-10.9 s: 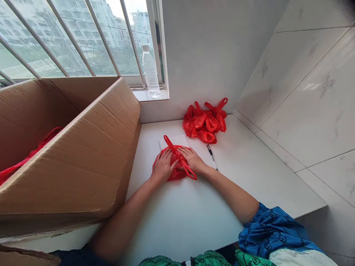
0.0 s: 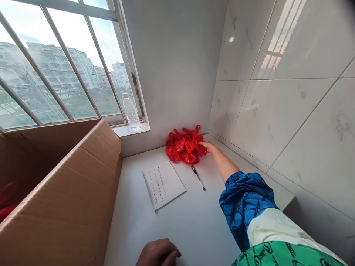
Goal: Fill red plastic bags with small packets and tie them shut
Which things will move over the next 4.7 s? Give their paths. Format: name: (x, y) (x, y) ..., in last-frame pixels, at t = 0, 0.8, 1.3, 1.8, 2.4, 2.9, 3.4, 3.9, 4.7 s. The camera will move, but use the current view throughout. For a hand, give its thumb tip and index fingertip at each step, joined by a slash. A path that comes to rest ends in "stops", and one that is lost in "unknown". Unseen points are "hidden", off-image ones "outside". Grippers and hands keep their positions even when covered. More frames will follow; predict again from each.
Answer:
red plastic bag of small packets: (197, 144) (181, 173) (169, 186) (171, 183) (170, 187) (170, 192) stops
left hand: (176, 252)/(178, 260) (166, 179)/(165, 173) (161, 189)/(159, 181) (158, 192)/(155, 187) (164, 188)/(162, 180) (167, 189)/(167, 185) (160, 188)/(160, 192) (169, 186)/(169, 185) (168, 186)/(167, 183)
right hand: (196, 139)/(196, 142) (186, 159)/(186, 161) (180, 180)/(180, 171) (184, 176)/(186, 161) (177, 183)/(180, 185) (174, 185)/(171, 174) (180, 179)/(179, 181) (174, 184)/(174, 184) (177, 180)/(177, 177)

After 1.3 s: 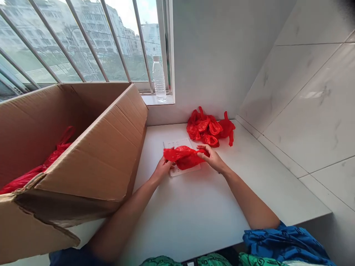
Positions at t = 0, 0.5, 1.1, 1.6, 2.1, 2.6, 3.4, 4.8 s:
red plastic bag of small packets: (185, 157) (187, 155) (185, 159) (185, 163) (185, 164) (184, 166) (185, 164) (185, 156)
left hand: (177, 158)/(176, 152) (174, 160)/(171, 156) (179, 158)/(178, 151) (182, 160)/(183, 157) (176, 157)/(175, 160) (184, 158)/(185, 157) (184, 157)/(184, 155) (167, 137)/(167, 136)
right hand: (197, 155)/(197, 147) (201, 152)/(206, 139) (193, 157)/(195, 159) (189, 158)/(188, 147) (196, 154)/(195, 156) (189, 157)/(189, 157) (194, 154)/(194, 152) (219, 139)/(221, 136)

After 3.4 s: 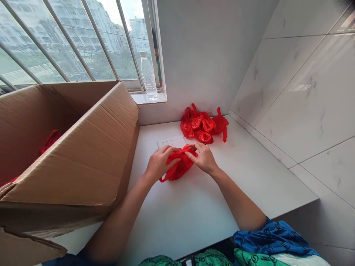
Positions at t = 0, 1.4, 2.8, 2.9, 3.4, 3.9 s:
red plastic bag of small packets: (179, 163) (177, 155) (178, 171) (177, 171) (189, 163) (185, 165)
left hand: (177, 157)/(177, 154) (157, 137)/(157, 136) (160, 173)/(166, 178) (155, 171)/(158, 172) (196, 184)/(194, 170) (175, 176)/(173, 161)
right hand: (187, 153)/(187, 150) (210, 136)/(213, 133) (180, 176)/(183, 180) (185, 176)/(188, 170) (184, 172)/(186, 172) (184, 166)/(184, 161)

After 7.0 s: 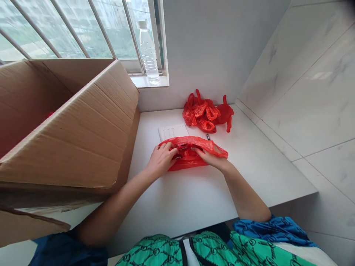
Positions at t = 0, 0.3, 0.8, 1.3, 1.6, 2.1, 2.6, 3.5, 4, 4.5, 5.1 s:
red plastic bag of small packets: (189, 153) (188, 152) (187, 155) (186, 155) (185, 155) (189, 152) (175, 140) (176, 144) (175, 145) (176, 149) (177, 150)
left hand: (176, 160)/(178, 157) (176, 156)/(177, 157) (180, 158)/(180, 156) (175, 154)/(176, 154) (158, 156)/(157, 154) (156, 141)/(156, 141) (143, 102)/(128, 85) (179, 126)/(183, 116) (171, 113)/(181, 117) (153, 125)/(151, 121) (174, 140)/(177, 133)

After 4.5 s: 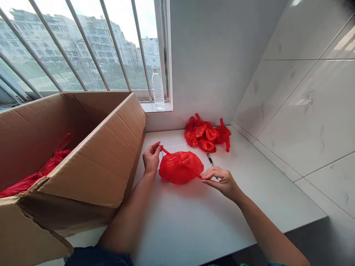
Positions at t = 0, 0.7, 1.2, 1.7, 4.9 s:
left hand: (161, 145)/(158, 141) (179, 159)/(181, 152) (178, 164)/(180, 156) (178, 164)/(180, 156) unknown
right hand: (205, 182)/(204, 181) (178, 166)/(180, 148) (179, 170)/(180, 155) (178, 172)/(179, 155) (191, 179)/(193, 190)

